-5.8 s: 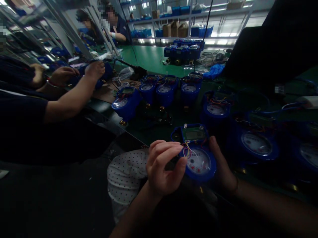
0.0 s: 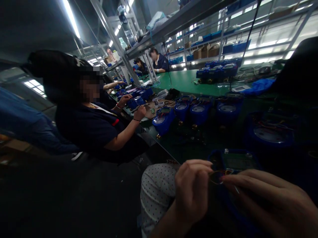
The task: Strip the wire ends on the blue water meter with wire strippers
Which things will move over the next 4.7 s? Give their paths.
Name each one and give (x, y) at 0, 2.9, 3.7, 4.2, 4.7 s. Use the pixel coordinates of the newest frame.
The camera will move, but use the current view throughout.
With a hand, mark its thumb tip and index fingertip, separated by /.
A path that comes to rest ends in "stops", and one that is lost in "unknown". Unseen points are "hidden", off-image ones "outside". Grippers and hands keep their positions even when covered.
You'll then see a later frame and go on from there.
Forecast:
green and black wire strippers: hidden (215, 192) (201, 186) (193, 183) (206, 195)
left hand: (202, 172)/(209, 169) (200, 195)/(212, 181) unknown

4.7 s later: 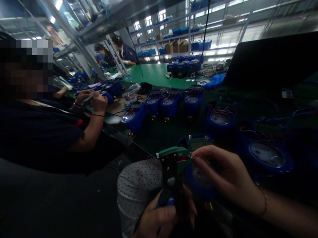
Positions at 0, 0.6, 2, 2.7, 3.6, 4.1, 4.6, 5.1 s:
green and black wire strippers: (172, 180) (169, 180) (166, 181) (165, 181) (141, 168) (148, 167) (160, 174) (165, 178)
left hand: (171, 208)/(187, 198) (165, 203)/(182, 199) (160, 202)/(171, 198) (161, 201)/(170, 200) (147, 195)/(158, 180) (153, 195)/(160, 178) (160, 211)/(175, 185) (162, 213)/(178, 195)
right hand: (196, 162)/(193, 159) (195, 164)/(190, 163) (195, 166)/(190, 164) (195, 166)/(190, 165) (194, 161)/(190, 159) (189, 153)/(184, 149) (183, 158)/(186, 157) (185, 161)/(185, 162)

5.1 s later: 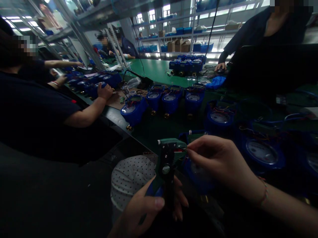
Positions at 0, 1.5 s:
left hand: (162, 201)/(178, 186) (161, 200)/(171, 191)

